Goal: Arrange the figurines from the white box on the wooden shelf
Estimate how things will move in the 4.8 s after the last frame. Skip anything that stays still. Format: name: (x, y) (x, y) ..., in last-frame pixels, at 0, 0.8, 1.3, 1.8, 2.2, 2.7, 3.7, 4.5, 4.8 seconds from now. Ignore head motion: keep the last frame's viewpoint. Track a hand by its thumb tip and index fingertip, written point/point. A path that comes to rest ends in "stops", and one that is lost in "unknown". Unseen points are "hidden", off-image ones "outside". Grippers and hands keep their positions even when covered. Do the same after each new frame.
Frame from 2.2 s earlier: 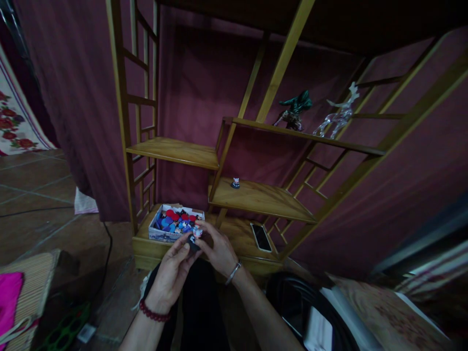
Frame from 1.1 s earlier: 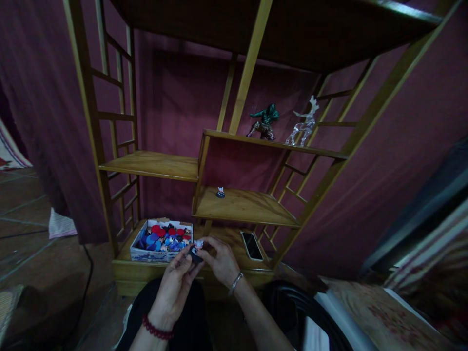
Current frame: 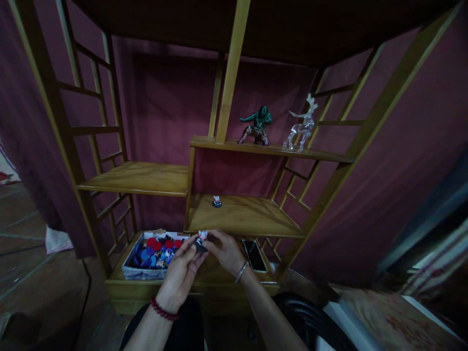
small white cat figurine on dark base: (202, 240) (221, 231) (226, 226) (236, 219) (239, 214) (240, 210) (236, 203) stops
left hand: (197, 247)/(196, 236) (220, 236)/(220, 227) (226, 231)/(226, 222) (233, 225)/(234, 220) (236, 224)/(238, 216) (239, 222)/(245, 215) (241, 216)/(238, 213) stops
right hand: (203, 243)/(201, 238) (223, 233)/(219, 228) (228, 229)/(225, 224) (235, 221)/(233, 217) (238, 215)/(237, 211) (240, 211)/(238, 208) (237, 205)/(234, 201) stops

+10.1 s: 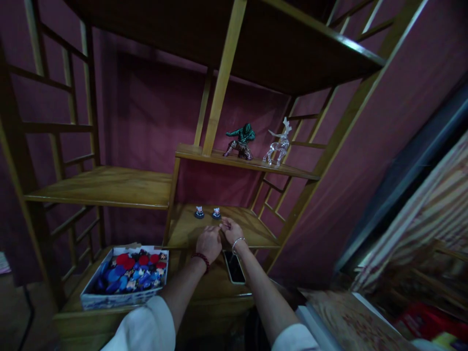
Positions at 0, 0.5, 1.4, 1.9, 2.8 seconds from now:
left hand: (216, 235)/(222, 231) (207, 253)/(213, 252) (142, 289)/(148, 282) (123, 288)/(125, 288) (102, 281)/(103, 282)
right hand: (221, 225)/(219, 218) (214, 243)/(209, 236) (149, 279)/(141, 277) (132, 275)/(125, 274) (115, 287)/(113, 292)

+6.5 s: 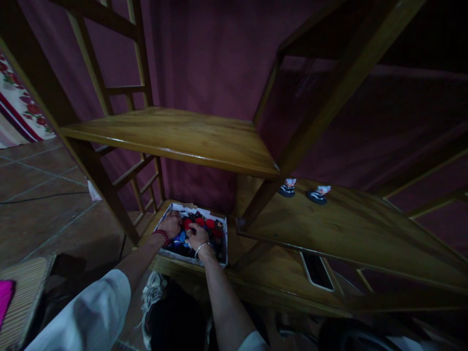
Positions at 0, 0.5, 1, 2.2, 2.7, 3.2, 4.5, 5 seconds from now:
left hand: (176, 226)/(182, 228) (177, 218)/(181, 216) stops
right hand: (189, 231)/(186, 225) (188, 232)/(184, 229) (187, 233)/(183, 229) (187, 233)/(184, 229) (188, 231)/(185, 226) (189, 231)/(189, 222) (195, 227)/(193, 226) (198, 226)/(197, 225)

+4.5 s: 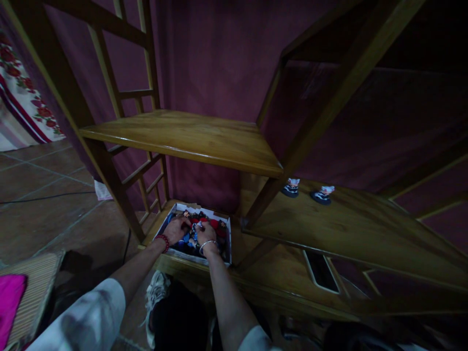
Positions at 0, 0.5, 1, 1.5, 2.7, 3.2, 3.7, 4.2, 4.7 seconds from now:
left hand: (185, 228)/(191, 226) (179, 226)/(184, 223) (185, 223)/(185, 221) (183, 220)/(184, 215) unknown

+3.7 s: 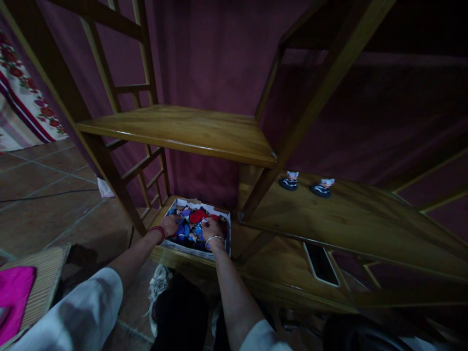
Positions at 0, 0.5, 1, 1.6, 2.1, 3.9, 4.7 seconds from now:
small dark and white figurine: (205, 222) (204, 222) (205, 223) (206, 224) (210, 225) (225, 221) (220, 222)
left hand: (177, 223)/(182, 221) (178, 228)/(183, 227) (179, 227)/(182, 227) (179, 225)/(183, 225) (187, 226)/(190, 223) (209, 237)/(214, 236) (194, 220)/(199, 212)
right hand: (204, 223)/(203, 221) (204, 223)/(203, 221) (204, 223)/(203, 222) (206, 224)/(205, 222) (210, 223)/(209, 222) (224, 221)/(224, 218) (220, 221)/(219, 219)

